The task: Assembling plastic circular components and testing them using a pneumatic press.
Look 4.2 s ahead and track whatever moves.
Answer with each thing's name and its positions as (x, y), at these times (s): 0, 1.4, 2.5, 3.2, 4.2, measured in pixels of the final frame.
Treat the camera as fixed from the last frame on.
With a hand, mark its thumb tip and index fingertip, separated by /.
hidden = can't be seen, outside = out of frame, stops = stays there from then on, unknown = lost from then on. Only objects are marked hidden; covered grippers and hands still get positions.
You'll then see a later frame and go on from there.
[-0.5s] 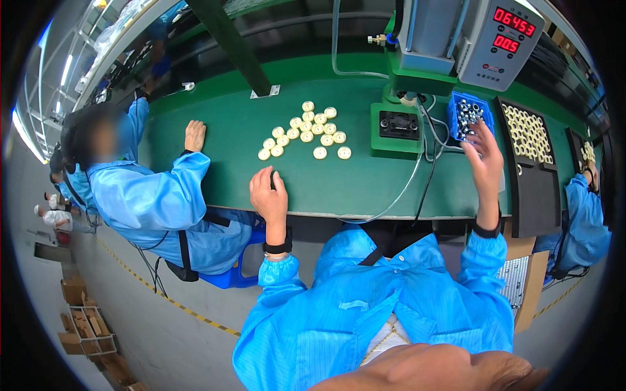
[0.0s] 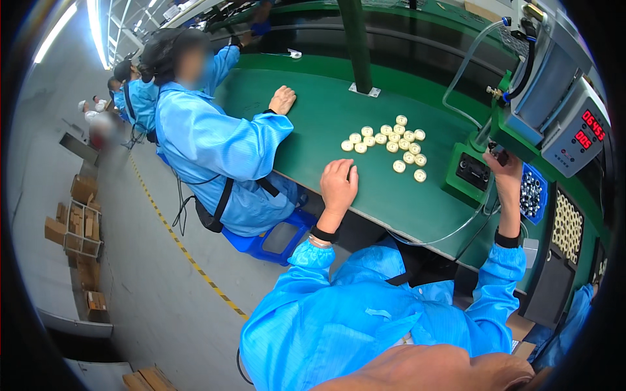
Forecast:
cream plastic disc: (399, 166) (399, 166) (397, 163) hidden (446, 158)
left hand: (354, 171)/(352, 165) (345, 167)/(343, 161) (401, 185)/(403, 168) (400, 183)/(399, 174) (445, 170)/(448, 147)
right hand: (487, 158)/(494, 146) (550, 258)/(560, 250) (543, 233)/(549, 221) (527, 201)/(530, 192) (522, 204)/(525, 199)

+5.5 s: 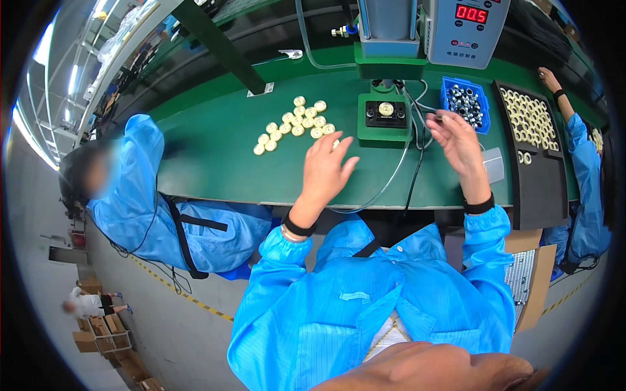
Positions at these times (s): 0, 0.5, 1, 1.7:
small metal insert: (436, 118) (384, 91) hidden hidden
left hand: (354, 162)/(350, 141) (318, 178)/(315, 169) stops
right hand: (446, 119)/(437, 113) (393, 91)/(385, 89) (408, 84)/(394, 81) (415, 91)/(396, 86)

